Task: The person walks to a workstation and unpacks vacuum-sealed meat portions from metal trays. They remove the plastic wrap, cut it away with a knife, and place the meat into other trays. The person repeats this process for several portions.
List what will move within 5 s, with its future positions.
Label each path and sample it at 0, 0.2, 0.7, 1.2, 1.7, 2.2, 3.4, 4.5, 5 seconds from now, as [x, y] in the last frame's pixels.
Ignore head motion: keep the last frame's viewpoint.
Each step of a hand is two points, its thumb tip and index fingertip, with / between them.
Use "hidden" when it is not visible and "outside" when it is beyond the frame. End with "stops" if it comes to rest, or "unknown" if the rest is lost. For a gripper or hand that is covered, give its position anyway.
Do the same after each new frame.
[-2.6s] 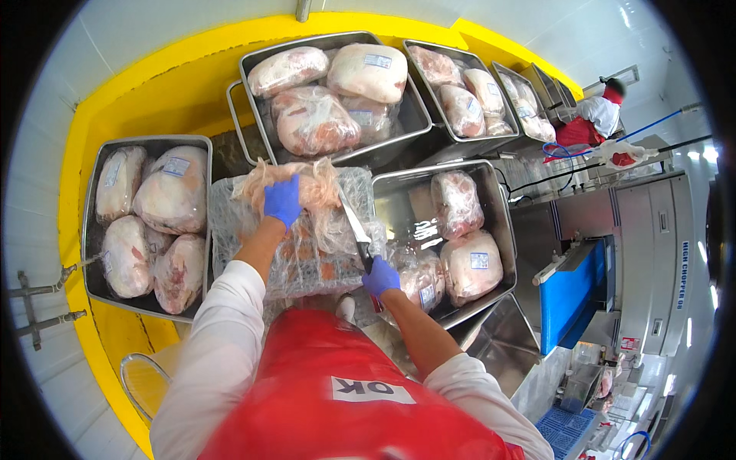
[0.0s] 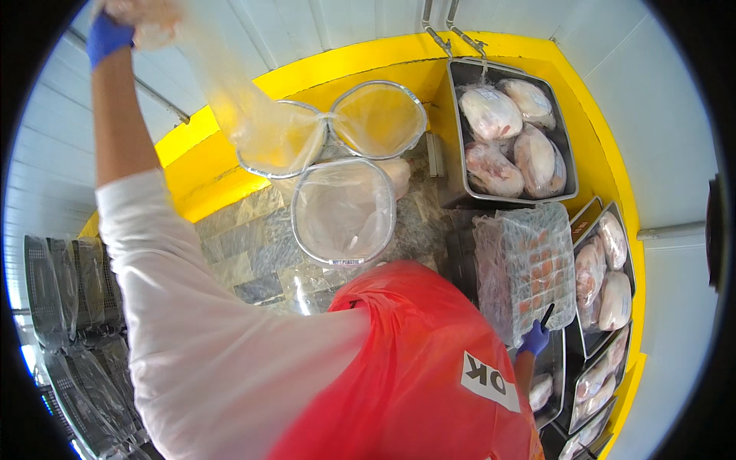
crumpled stained plastic wrap: [173, 29] [216, 80] hidden hidden hidden hidden hidden hidden hidden
black-handled knife: [551, 308] [545, 310] [526, 337] [530, 360] [537, 352] [514, 373] [521, 361] outside outside
left hand: outside [184, 60]/[193, 54] [302, 103]/[295, 104] [482, 240]/[487, 226] [504, 272]/[515, 256] [524, 288]/[541, 277] [520, 221]/[518, 219] [528, 323]/[531, 317] [492, 346]/[496, 341]
right hand: [536, 320]/[535, 324] [533, 326]/[531, 330] [512, 348]/[509, 354] [511, 367]/[509, 371] [519, 352]/[515, 356] [492, 374]/[486, 378] [501, 361]/[494, 369] [464, 441]/[460, 444] [463, 390]/[453, 390]

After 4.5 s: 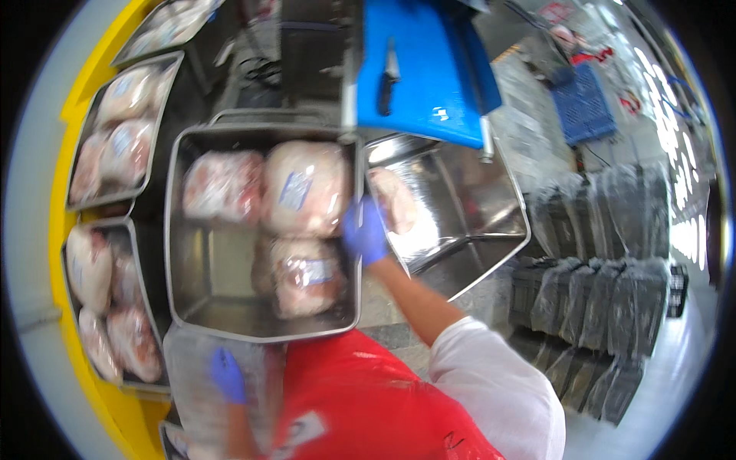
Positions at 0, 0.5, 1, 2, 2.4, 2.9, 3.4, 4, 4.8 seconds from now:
large wrapped pork leg: [306, 189] [306, 189] [306, 189] [313, 194] [302, 192] [285, 185] [268, 185] [260, 211] [256, 249]
clear plastic wrap with label: [302, 189] [302, 189] [302, 189] [309, 195] [299, 192] [285, 184] [268, 184] [260, 210] [255, 247]
left hand: [229, 354]/[220, 348] [266, 308]/[255, 302] [250, 322]/[241, 318] [268, 217]/[272, 222] [265, 208]/[269, 217] [267, 200]/[252, 186] [214, 183]/[219, 183] [204, 200]/[210, 205] [204, 272]/[208, 269]
right hand: [349, 216]/[355, 208] [315, 264]/[324, 258] [317, 172]/[330, 160] [339, 142]/[350, 147] [318, 148]/[327, 151] [271, 163]/[283, 150] [220, 223]/[217, 207] [321, 203]/[315, 211] [308, 213]/[301, 220]

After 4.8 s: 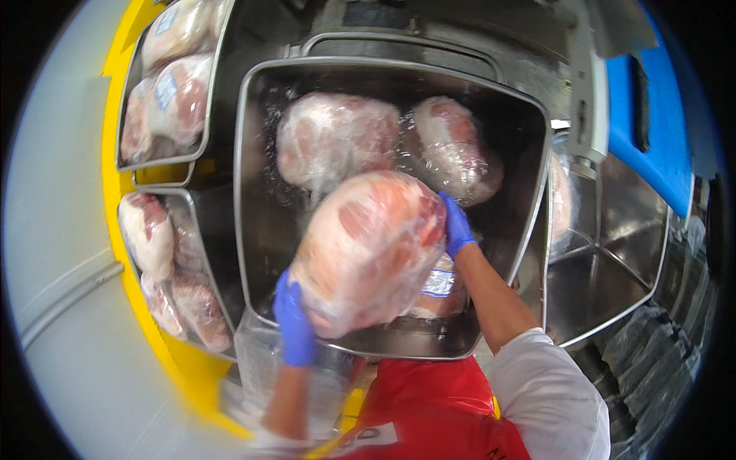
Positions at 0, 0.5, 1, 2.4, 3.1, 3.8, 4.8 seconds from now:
large wrapped pork leg: [368, 253] [371, 293] [357, 364] [288, 403] [279, 393] [285, 392] [282, 434]
clear plastic wrap with label: [368, 253] [373, 291] [362, 358] [288, 402] [279, 393] [285, 392] [288, 434]
left hand: [290, 279]/[296, 267] [304, 328]/[307, 317] [308, 380]/[316, 369] [269, 415]/[273, 414] [262, 409]/[266, 405] [258, 401]/[254, 393] [301, 441]/[305, 435]
right hand: [444, 193]/[431, 196] [451, 220]/[440, 220] [427, 272]/[417, 260] [292, 403]/[267, 390] [296, 394]/[273, 388] [310, 394]/[281, 391] [315, 421]/[296, 413]

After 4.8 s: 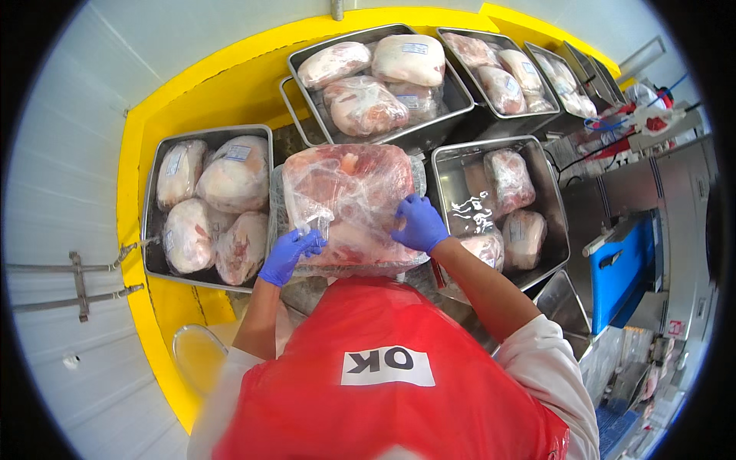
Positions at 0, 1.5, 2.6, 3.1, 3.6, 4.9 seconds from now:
clear plastic wrap with label: [351, 213] [376, 216] [367, 212] [363, 202] [328, 189] [352, 227]
left hand: [313, 236]/[320, 238] [309, 220]/[312, 224] [292, 237]/[291, 249] [275, 217]/[275, 212] [315, 165]/[303, 139] [331, 259]/[306, 250]
right hand: [397, 232]/[400, 211] [460, 194]/[461, 198] [431, 212]/[423, 221] [432, 145]/[423, 144] [313, 133]/[307, 133] [377, 252]/[378, 234]

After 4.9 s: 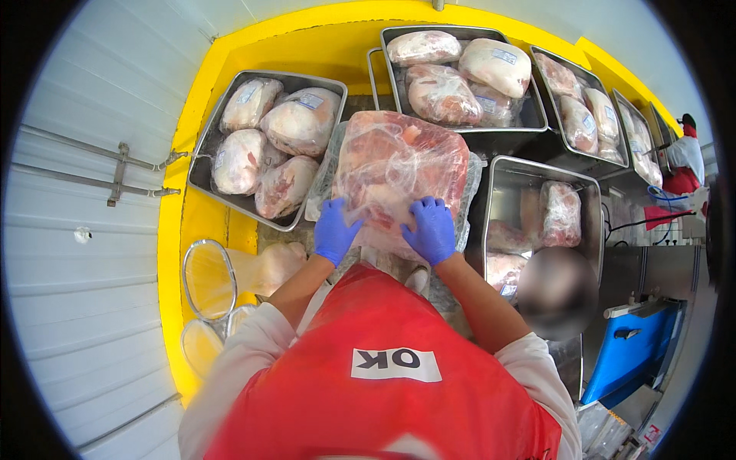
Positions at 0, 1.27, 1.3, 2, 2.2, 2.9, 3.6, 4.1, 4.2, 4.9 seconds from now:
large wrapped pork leg: [399, 178] [401, 178] [401, 178] [401, 178] [401, 178] [401, 178] [401, 178] [365, 202] [360, 206] [369, 174]
clear plastic wrap with label: [393, 195] [427, 201] [419, 203] [377, 194] [399, 195] [391, 196] [398, 186] [363, 212] [357, 216] [362, 185]
left hand: [363, 219]/[342, 203] [362, 206]/[351, 206] [367, 203]/[356, 203] [248, 191]/[245, 192] [323, 187]/[323, 183] [314, 211]/[317, 213] [344, 160]/[364, 170] [294, 169]/[314, 181] [288, 171]/[307, 183] [305, 119]/[307, 127]
right hand: [408, 227]/[415, 210] [529, 248]/[533, 244] [522, 241]/[529, 233] [492, 237]/[492, 233] [463, 219]/[471, 210] [460, 243]/[465, 236] [476, 183]/[454, 182] [442, 221]/[424, 222] [433, 215]/[412, 216] [454, 164]/[429, 164]

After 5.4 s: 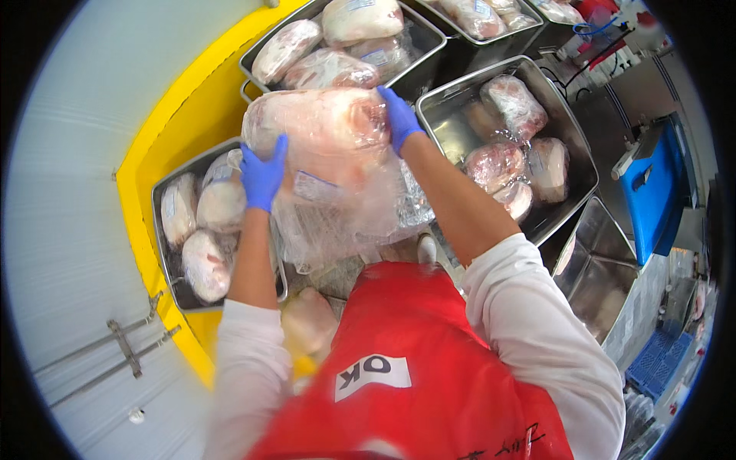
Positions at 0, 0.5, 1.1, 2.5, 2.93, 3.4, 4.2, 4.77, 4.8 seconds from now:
large wrapped pork leg: [320, 140] [337, 186] [296, 178] [329, 182] stops
clear plastic wrap with label: [324, 184] [327, 204] [288, 198] [325, 193] [315, 195] [316, 195] [313, 219] stops
left hand: [280, 141]/[243, 144] [303, 170]/[278, 146] [277, 144]/[253, 135] [307, 207]/[304, 221] [326, 207]/[310, 194] [252, 214]/[262, 210] [284, 244]/[273, 238] [281, 224]/[278, 223] [276, 227]/[274, 227]
right hand: [380, 91]/[372, 100] [371, 222]/[386, 206] [407, 185]/[413, 183] [375, 191]/[379, 185] [365, 189]/[366, 188] [373, 176]/[364, 160] [326, 211]/[310, 196] [328, 192]/[313, 159] [334, 185]/[324, 146]

